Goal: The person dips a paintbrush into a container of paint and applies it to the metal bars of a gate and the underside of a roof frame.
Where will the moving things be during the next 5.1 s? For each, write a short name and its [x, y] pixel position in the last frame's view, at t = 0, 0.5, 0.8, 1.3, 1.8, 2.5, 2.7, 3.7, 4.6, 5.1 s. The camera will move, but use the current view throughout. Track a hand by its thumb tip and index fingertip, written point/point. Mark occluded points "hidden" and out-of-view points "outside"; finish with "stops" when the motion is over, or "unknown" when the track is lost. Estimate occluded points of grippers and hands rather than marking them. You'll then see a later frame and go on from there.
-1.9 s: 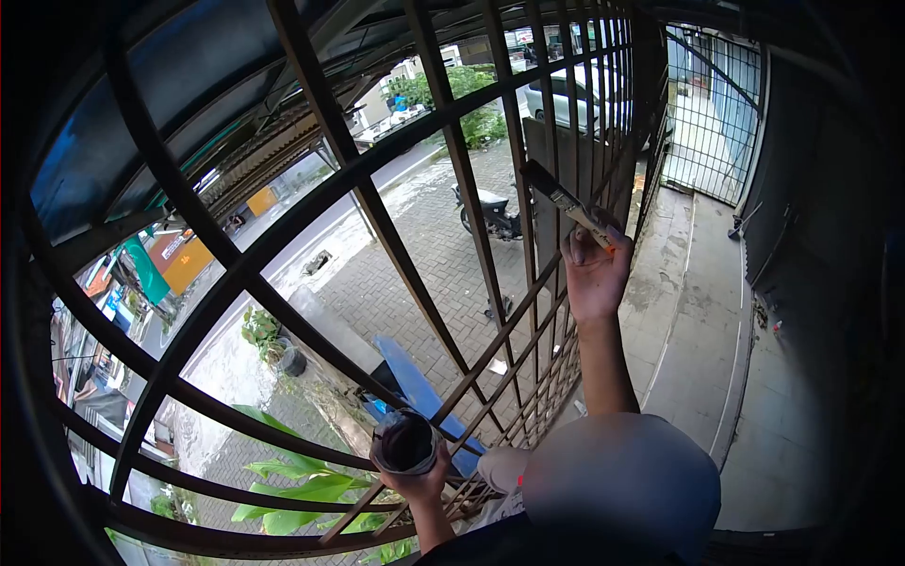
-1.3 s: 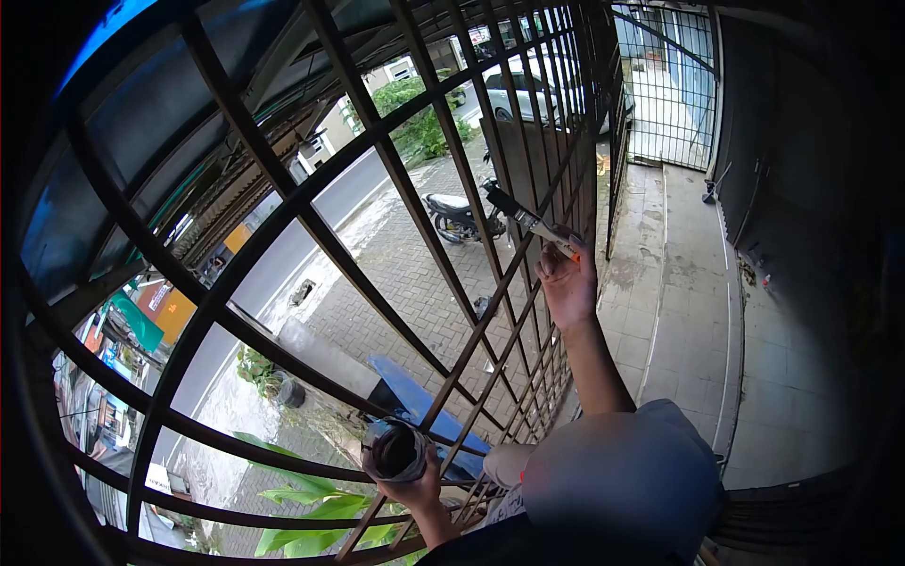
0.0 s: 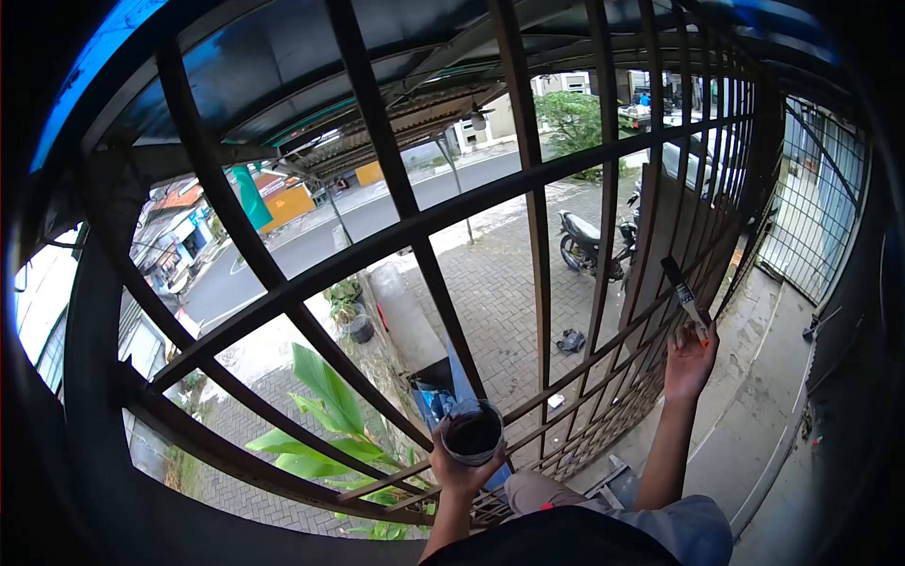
paintbrush with orange-tipped handle: [686, 299] [693, 294] [687, 295] [685, 296] [666, 338] [597, 431] [611, 416] [652, 293] [751, 91] [765, 85]
right hand: [714, 326]/[701, 307] [722, 325]/[706, 306] [717, 324]/[702, 305] [715, 324]/[700, 306] [703, 335]/[686, 312] [595, 415]/[577, 373] [615, 398]/[600, 358] [712, 297]/[676, 289] [735, 83]/[737, 72] [748, 63]/[742, 54]

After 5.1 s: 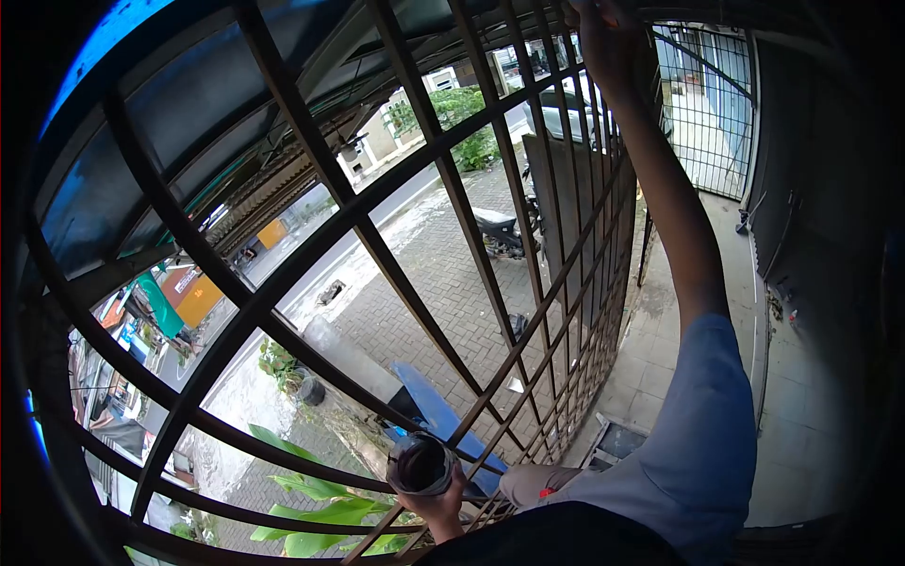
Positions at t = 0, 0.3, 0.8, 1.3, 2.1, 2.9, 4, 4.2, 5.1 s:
paintbrush with orange-tipped handle: [600, 7] [606, 9] hidden hidden hidden outside [577, 107] [555, 260] [450, 412]
clear plastic cup of dark paint: [421, 466] [420, 466] [420, 467] [420, 467] [420, 466] hidden [439, 460] stops
right hand: outside outside outside outside outside outside [627, 114]/[603, 100] [627, 209]/[589, 210] [472, 390]/[460, 383]

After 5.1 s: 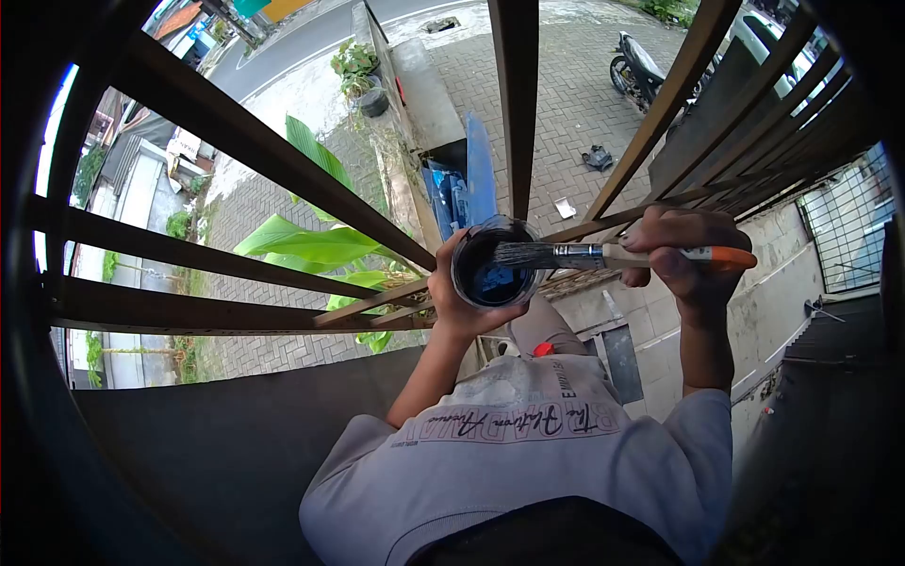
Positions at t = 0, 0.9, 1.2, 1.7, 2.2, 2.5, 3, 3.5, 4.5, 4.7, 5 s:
paintbrush with orange-tipped handle: [608, 256] [520, 245] [506, 232] [505, 230] [530, 227] [507, 243] [534, 241] [560, 239] [575, 234] stops
right hand: [658, 257]/[643, 233] [504, 265]/[514, 231] [490, 255]/[506, 222] [488, 246]/[497, 216] [501, 245]/[517, 215] [493, 256]/[504, 228] [519, 250]/[538, 220] [538, 253]/[564, 230] [593, 200]/[599, 196] [592, 207]/[601, 199] [593, 210]/[601, 200]

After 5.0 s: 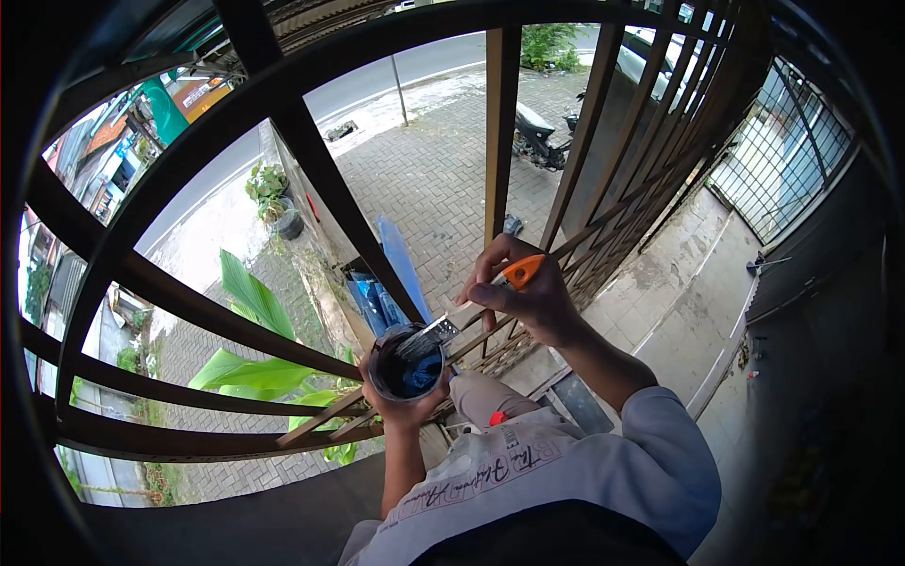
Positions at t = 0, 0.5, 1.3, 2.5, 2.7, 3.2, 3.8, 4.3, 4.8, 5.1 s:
paintbrush with orange-tipped handle: [464, 314] [465, 315] [506, 297] outside outside hidden outside [780, 4] [782, 6] [785, 18]
clear plastic cup of dark paint: [409, 364] [407, 362] [399, 358] [395, 353] stops
right hand: [473, 288]/[481, 277] [477, 290]/[471, 272] [548, 250]/[524, 266] [774, 12]/outside [769, 11]/outside unknown

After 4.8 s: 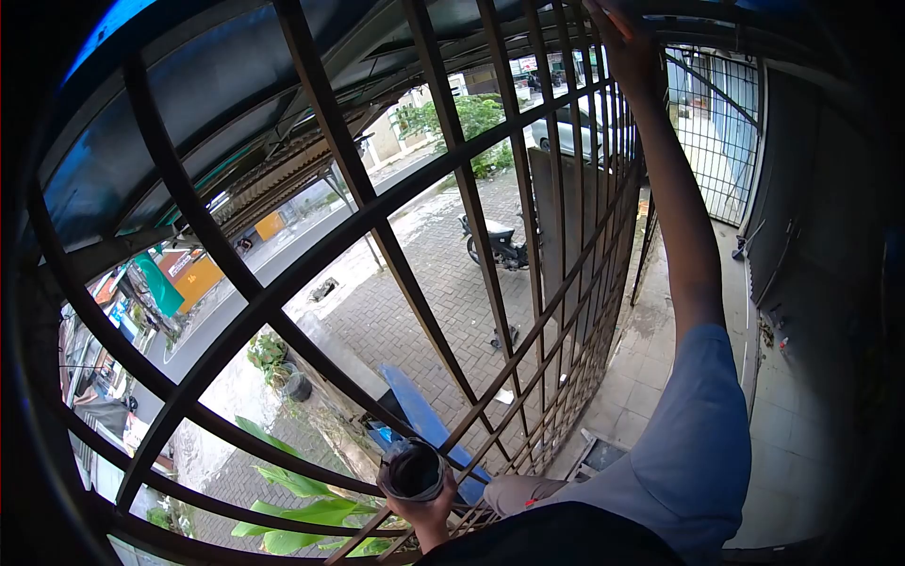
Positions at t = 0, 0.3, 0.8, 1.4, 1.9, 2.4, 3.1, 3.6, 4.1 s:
paintbrush with orange-tipped handle: [609, 11] [617, 21] [617, 33] [615, 32] [597, 31] [600, 29] hidden hidden hidden
right hand: [580, 15]/outside [596, 15]/[594, 3] [592, 11]/outside [590, 7]/outside [578, 18]/[573, 1] [576, 19]/[574, 5] [622, 2]/[613, 3] [620, 0]/outside [627, 7]/[615, 2]

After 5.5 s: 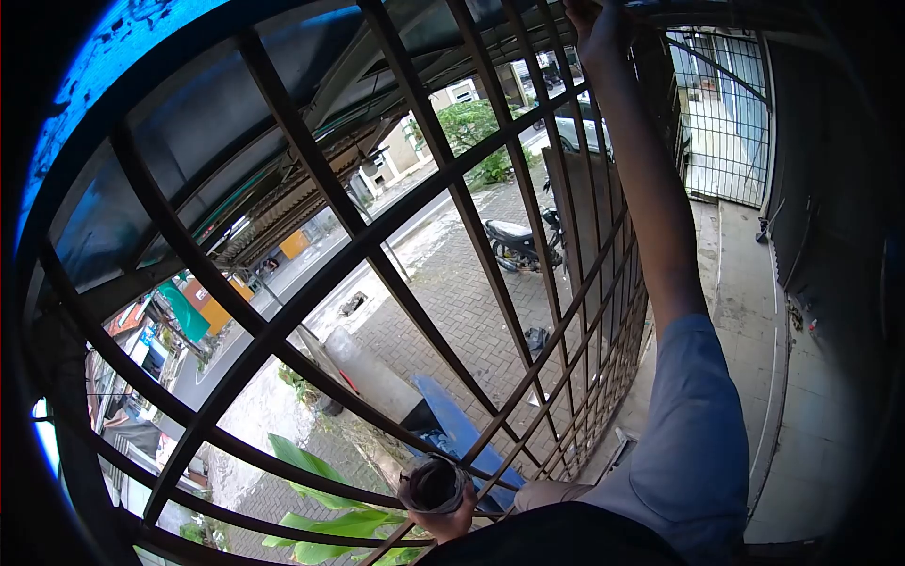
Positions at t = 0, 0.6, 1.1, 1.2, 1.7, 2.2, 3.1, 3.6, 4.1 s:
paintbrush with orange-tipped handle: [600, 4] [583, 0] [587, 2] [584, 7] outside [578, 7] [577, 4] [587, 1] [591, 4]
right hand: outside outside outside outside outside [603, 7]/[590, 3] [603, 1]/[589, 6] outside outside

